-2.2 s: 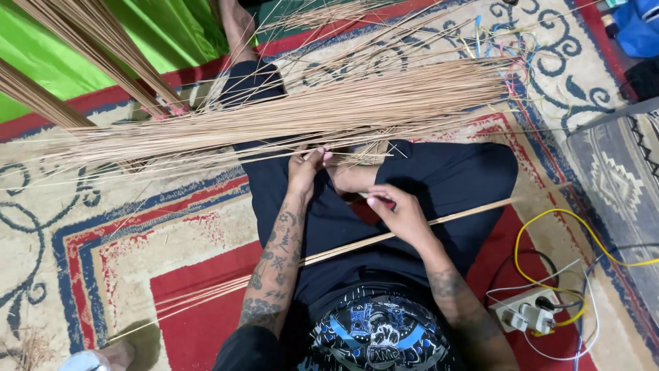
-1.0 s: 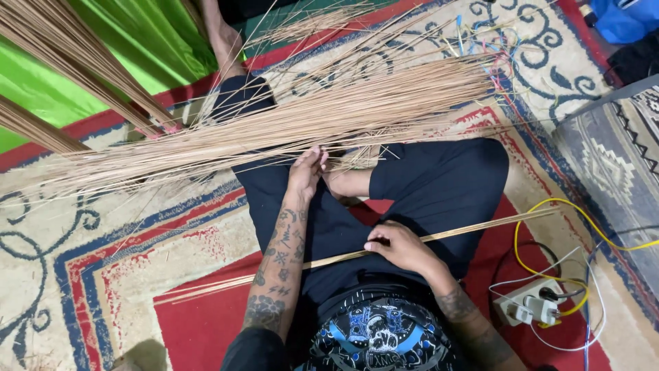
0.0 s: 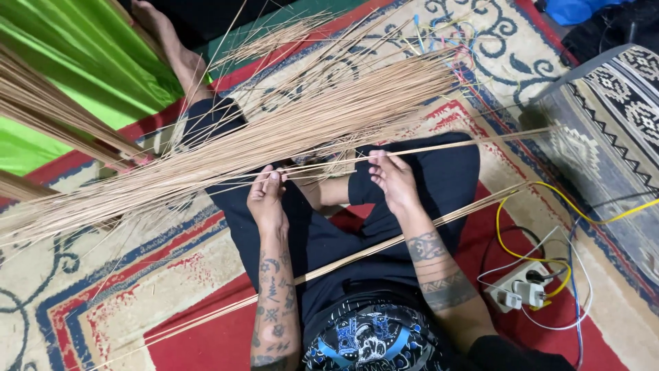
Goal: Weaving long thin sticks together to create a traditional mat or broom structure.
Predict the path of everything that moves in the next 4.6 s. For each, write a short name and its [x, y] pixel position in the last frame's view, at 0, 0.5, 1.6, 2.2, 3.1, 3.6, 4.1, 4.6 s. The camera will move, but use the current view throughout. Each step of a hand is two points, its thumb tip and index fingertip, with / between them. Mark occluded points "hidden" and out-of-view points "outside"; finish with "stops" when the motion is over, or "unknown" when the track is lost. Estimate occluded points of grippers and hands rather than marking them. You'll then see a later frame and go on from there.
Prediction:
long thin stick: [335, 163] [362, 145] [358, 167] [193, 208] [336, 194] [350, 191] [350, 194] [318, 197]
long thin stick: [335, 165] [362, 155] [354, 167] [293, 162] [249, 174] stops
left hand: [276, 175]/[268, 167] [243, 173]/[239, 171] [298, 178]/[303, 173] [172, 235]/[173, 228] [203, 212]/[200, 195] [259, 204]/[265, 195] [265, 202]/[271, 192] [229, 213]/[233, 205]
right hand: [381, 153]/[373, 153] [480, 148]/[470, 144] [461, 150]/[460, 143] [391, 140]/[395, 127] [400, 178]/[381, 178] [393, 180]/[378, 180] [378, 186]/[364, 187] [384, 182]/[371, 181]

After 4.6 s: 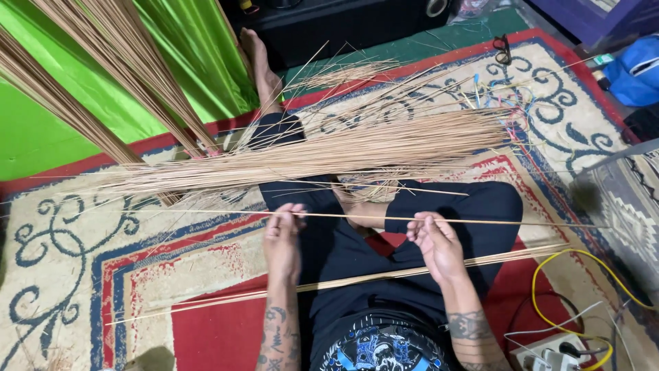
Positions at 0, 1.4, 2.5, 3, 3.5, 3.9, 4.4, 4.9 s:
long thin stick: [366, 216] [330, 226] [331, 224] [323, 224] [364, 229] [402, 218] [373, 255] [369, 268]
left hand: [285, 211]/[290, 205] [297, 222]/[301, 218] [286, 219]/[288, 214] [283, 218]/[285, 213] [333, 227]/[335, 222] [353, 240]/[347, 220] [358, 255]/[373, 255] [361, 271]/[360, 270]
right hand: [430, 217]/[417, 214] [385, 233]/[387, 202] [503, 215]/[492, 209] [488, 215]/[486, 214] [409, 226]/[396, 223] [472, 208]/[460, 210] [418, 227]/[415, 248] [403, 262]/[401, 261]

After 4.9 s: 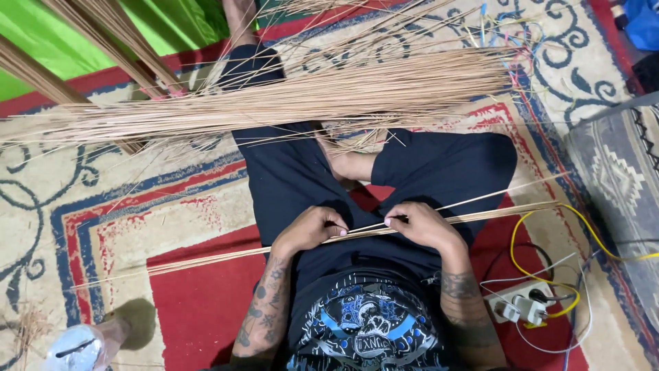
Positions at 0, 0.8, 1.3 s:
left hand: [347, 233]/[346, 232] [316, 146]/[316, 144] [331, 155]/[335, 150]
right hand: [391, 223]/[388, 222] [367, 194]/[363, 186] [406, 134]/[397, 132]

